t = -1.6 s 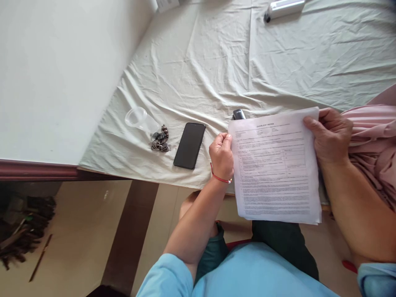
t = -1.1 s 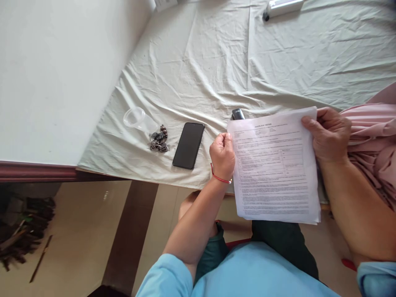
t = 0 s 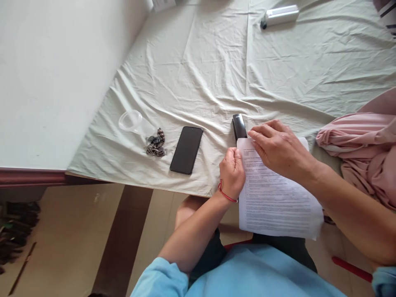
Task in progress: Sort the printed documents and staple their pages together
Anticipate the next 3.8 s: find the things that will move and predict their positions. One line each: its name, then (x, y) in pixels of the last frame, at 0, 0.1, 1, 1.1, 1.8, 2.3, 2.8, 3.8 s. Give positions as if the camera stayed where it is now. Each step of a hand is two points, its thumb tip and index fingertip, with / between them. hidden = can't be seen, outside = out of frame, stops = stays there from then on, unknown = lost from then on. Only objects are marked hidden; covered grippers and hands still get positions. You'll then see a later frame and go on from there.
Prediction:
stack of printed documents: (278, 188) (279, 188) (283, 192) (283, 192) (279, 197) (277, 192) (277, 194) (277, 188)
left hand: (237, 149)/(241, 156) (238, 149)/(242, 156) (245, 150)/(248, 156) (245, 151)/(249, 158) (241, 149)/(241, 156) (239, 148)/(240, 157) (235, 148)/(236, 156) (236, 147)/(240, 154)
right hand: (254, 143)/(246, 144) (255, 144)/(247, 146) (255, 143)/(250, 145) (254, 142)/(254, 149) (249, 147)/(253, 155) (250, 144)/(250, 151) (249, 145)/(251, 151) (255, 128)/(242, 124)

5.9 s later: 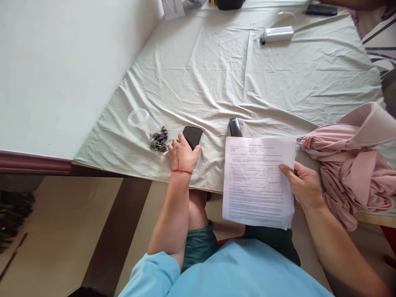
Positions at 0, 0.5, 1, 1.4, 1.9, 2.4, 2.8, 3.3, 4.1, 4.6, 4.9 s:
stack of printed documents: hidden (260, 180) (273, 154) (265, 147) stops

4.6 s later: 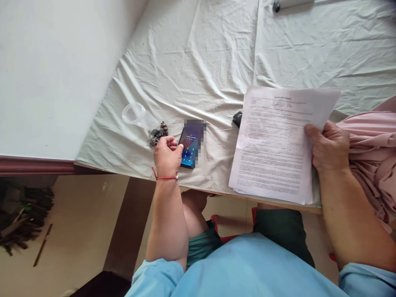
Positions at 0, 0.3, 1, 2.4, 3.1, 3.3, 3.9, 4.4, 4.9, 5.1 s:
stack of printed documents: (278, 145) (278, 145) (281, 140) (275, 154) (278, 156) (278, 155) (273, 158) (274, 157) (273, 159) (273, 159)
left hand: (181, 145)/(175, 139) (181, 145)/(175, 140) (234, 145)/(234, 143) (234, 138)/(232, 145) (234, 142)/(233, 140) (234, 139)/(235, 138) (240, 138)/(232, 140) (232, 133)/(226, 138) (230, 135)/(222, 133) (230, 135)/(221, 132)
right hand: (303, 126)/(307, 119) (304, 126)/(307, 119) (312, 126)/(313, 119) (301, 129)/(303, 124) (305, 130)/(310, 126) (305, 130)/(310, 126) (304, 129)/(308, 127) (306, 127)/(313, 127) (307, 132)/(309, 126) (304, 132)/(308, 126)

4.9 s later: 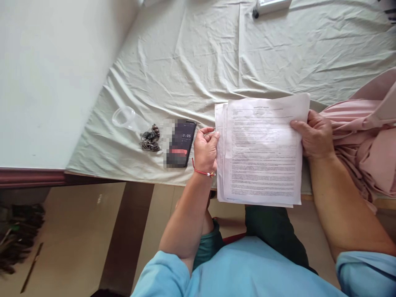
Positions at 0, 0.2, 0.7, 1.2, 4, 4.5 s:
left hand: (220, 131)/(211, 130) (219, 132)/(211, 129) (221, 134)/(221, 130) (224, 131)/(214, 127) (223, 131)/(216, 129) (224, 127)/(218, 125)
right hand: (290, 123)/(292, 117) (287, 123)/(290, 117) (288, 119)/(291, 115) (285, 122)/(287, 116) (316, 122)/(291, 140) (299, 146)/(292, 140)

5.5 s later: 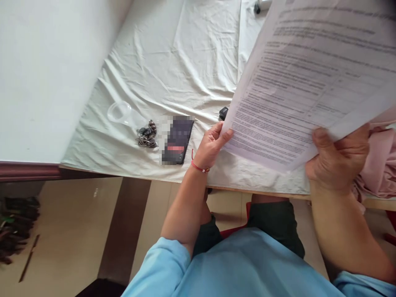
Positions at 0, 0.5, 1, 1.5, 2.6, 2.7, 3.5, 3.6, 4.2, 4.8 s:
stack of printed documents: (297, 87) (269, 140) (265, 143) (260, 162) (249, 175) stops
left hand: (236, 130)/(235, 127) (229, 134)/(222, 126) (237, 131)/(237, 129) (234, 132)/(236, 136) (245, 143)/(241, 143) (245, 143)/(241, 143) (241, 133)/(231, 148) stops
right hand: (312, 132)/(327, 116) (291, 145)/(305, 130) (289, 140)/(299, 124) (278, 167)/(278, 152) (248, 134)/(248, 135) (247, 134)/(247, 134) (239, 126)/(244, 130) (238, 125)/(244, 131) (238, 124)/(244, 130) (241, 126)/(240, 130)

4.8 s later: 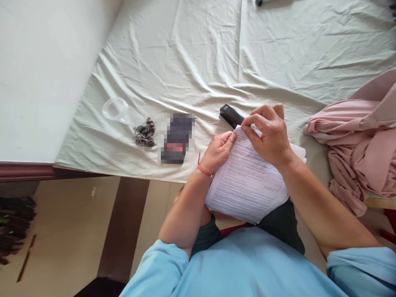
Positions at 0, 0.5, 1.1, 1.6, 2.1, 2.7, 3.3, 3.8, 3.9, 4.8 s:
left hand: (243, 131)/(231, 147) (242, 131)/(230, 146) (242, 131)/(232, 147) (246, 134)/(235, 149) (249, 143)/(236, 153) (244, 130)/(230, 145) (240, 127)/(229, 145) (242, 131)/(229, 145) stops
right hand: (243, 124)/(242, 128) (244, 126)/(243, 130) (249, 129)/(247, 133) (248, 134)/(247, 137) (248, 138)/(249, 141) (247, 129)/(246, 134) (240, 128)/(236, 131) (240, 127)/(238, 130) (241, 127)/(239, 130) (244, 126)/(243, 131)

